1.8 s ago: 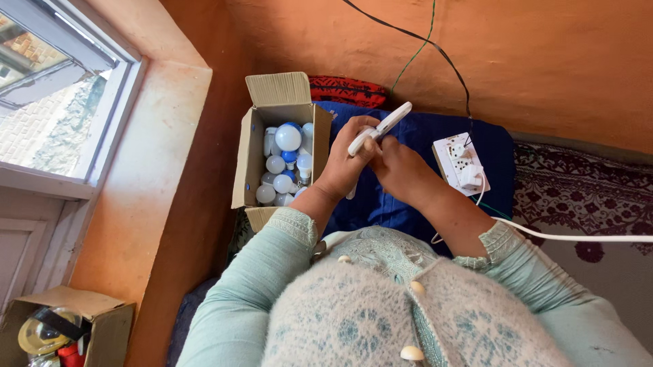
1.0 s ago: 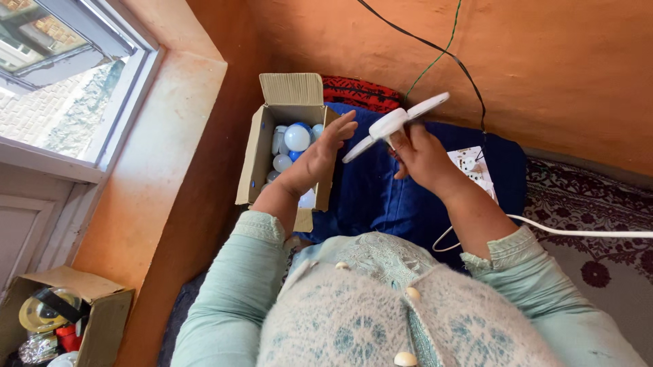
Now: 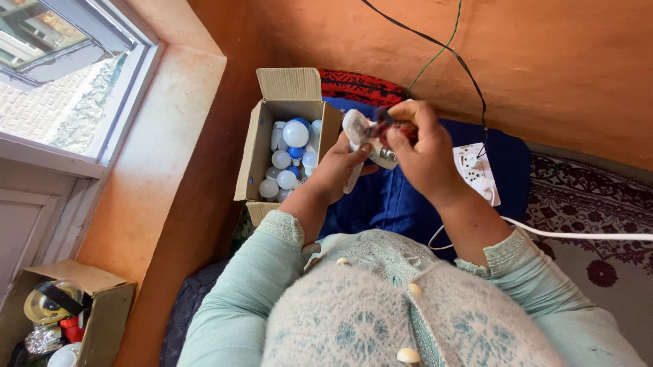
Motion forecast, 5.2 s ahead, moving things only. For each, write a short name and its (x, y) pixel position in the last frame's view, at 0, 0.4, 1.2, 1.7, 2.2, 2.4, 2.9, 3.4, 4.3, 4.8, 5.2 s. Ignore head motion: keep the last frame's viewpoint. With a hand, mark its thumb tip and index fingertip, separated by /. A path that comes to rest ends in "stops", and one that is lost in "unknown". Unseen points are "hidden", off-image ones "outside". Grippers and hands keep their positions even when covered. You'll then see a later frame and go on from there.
white four-blade LED bulb: (371, 141) (372, 144) (372, 135) (367, 138) (352, 133) (355, 137) (359, 146) (354, 141) (360, 133) (358, 126) (361, 120)
small red and dark cloth: (393, 127) (391, 136) (391, 141) (390, 143) (385, 151) (382, 146) (386, 141) (387, 139) (389, 136) (349, 168) (351, 145)
left hand: (369, 146)/(366, 122) (375, 154)/(373, 126) (376, 146)/(369, 125) (362, 151)/(364, 123) (342, 128)/(362, 132) (337, 126)/(358, 130) (345, 134)/(364, 145) (333, 129)/(357, 144) (337, 120)/(366, 138) (329, 113)/(363, 130) (330, 104)/(369, 123)
right hand: (391, 130)/(396, 118) (386, 134)/(392, 127) (375, 152)/(378, 138) (380, 139)/(375, 140) (384, 136)/(378, 140) (372, 147)/(378, 137) (376, 144)/(387, 139) (363, 151)/(369, 139) (382, 138)/(390, 135) (336, 173)/(345, 165) (342, 147)/(351, 141)

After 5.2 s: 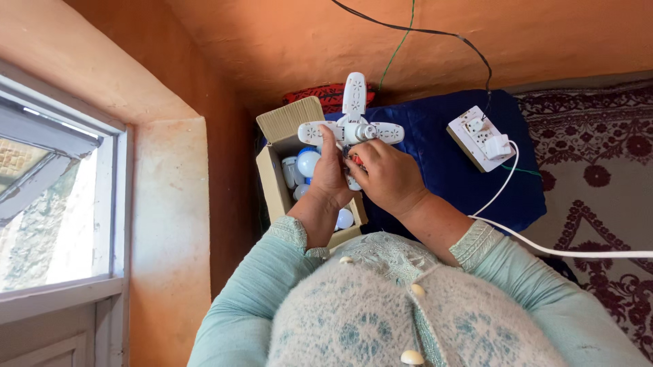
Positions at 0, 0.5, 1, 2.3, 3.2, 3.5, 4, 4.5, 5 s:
white four-blade LED bulb: (354, 131) (356, 130) (362, 134) (378, 154) (374, 152) (375, 154) (375, 153) (373, 150) (369, 141)
small red and dark cloth: (356, 160) (375, 141) (384, 141) (387, 128) (379, 124) (410, 106) (404, 107) (388, 118) (382, 130)
left hand: (320, 128)/(362, 131) (330, 120)/(363, 132) (336, 124)/(366, 136) (368, 139)/(382, 148) (363, 135)/(379, 150) (362, 135)/(378, 154) (362, 135)/(377, 153) (359, 132)/(375, 147) (353, 125)/(371, 141)
right hand: (349, 165)/(355, 157) (376, 145)/(386, 140) (382, 143)/(391, 138) (388, 129)/(393, 122) (383, 139)/(381, 124) (416, 108)/(414, 97) (404, 114)/(404, 100) (388, 133)/(388, 120) (379, 145)/(382, 131)

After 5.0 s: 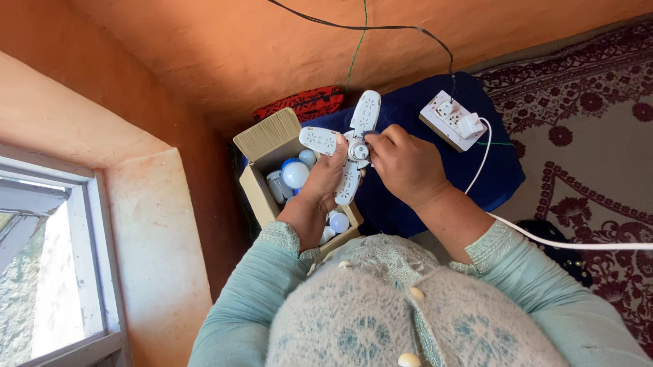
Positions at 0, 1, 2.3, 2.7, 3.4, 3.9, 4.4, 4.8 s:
white four-blade LED bulb: (356, 149) (373, 171) (364, 146) (370, 157) (358, 146) (360, 149) (360, 151) (353, 151)
small red and dark cloth: (369, 138) (398, 131) hidden (381, 166) (386, 177) (377, 145) (395, 138) (391, 147)
left hand: (338, 135)/(358, 148) (362, 159)/(380, 141) (370, 150)/(365, 135) (365, 161)/(374, 141) (347, 137)/(357, 125) (347, 137)/(363, 134) (345, 138)/(362, 137) (352, 141)/(359, 136)
right hand: (368, 153)/(369, 138) (400, 129)/(400, 123) (366, 170)/(373, 163) (364, 166)/(372, 183) (388, 148)/(372, 167) (372, 151)/(369, 134) (387, 136)/(378, 126) (370, 154)/(365, 135)

